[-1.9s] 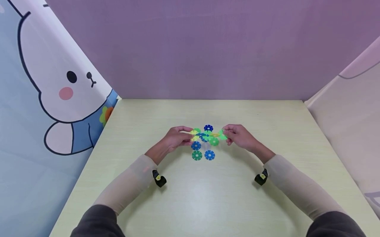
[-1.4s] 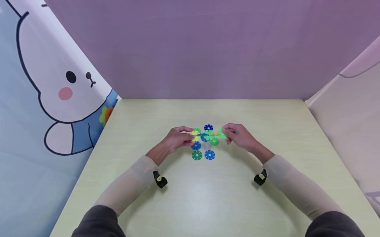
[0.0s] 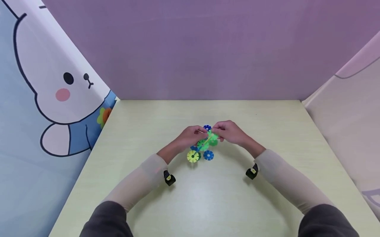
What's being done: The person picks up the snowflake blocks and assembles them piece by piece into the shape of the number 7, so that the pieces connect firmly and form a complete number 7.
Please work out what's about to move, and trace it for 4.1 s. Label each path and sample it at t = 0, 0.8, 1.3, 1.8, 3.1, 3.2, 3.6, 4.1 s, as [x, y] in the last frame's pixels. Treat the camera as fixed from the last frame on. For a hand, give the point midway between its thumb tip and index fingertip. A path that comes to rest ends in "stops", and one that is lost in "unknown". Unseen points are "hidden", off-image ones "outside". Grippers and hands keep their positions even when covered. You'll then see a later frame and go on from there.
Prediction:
lime-yellow snowflake block: [193, 156] [190, 161] [186, 161] [185, 162] [187, 164] [188, 164] [189, 164] [191, 162]
blue snowflake block: [198, 151] [193, 153] [188, 154] [187, 155] [189, 156] [190, 156] [191, 156] [193, 155]
light green snowflake block: [203, 145] [195, 147] [189, 148] [188, 148] [191, 150] [191, 150] [192, 150] [194, 148]
golden yellow snowflake block: [208, 140] [198, 139] [191, 140] [190, 141] [193, 143] [193, 143] [194, 143] [196, 141]
light green snowflake block: [213, 135] [201, 134] [193, 134] [193, 135] [194, 137] stops
blue snowflake block: [208, 155] [208, 155] [208, 155] [207, 156] [207, 140] [207, 138] [206, 137] [205, 135]
left hand: [207, 134] [199, 132] [191, 132] [189, 133] [193, 135] [193, 135] [194, 135] [196, 134]
right hand: [211, 132] [210, 135] [208, 153] [208, 157] [208, 142] [207, 141] [206, 140] [205, 138]

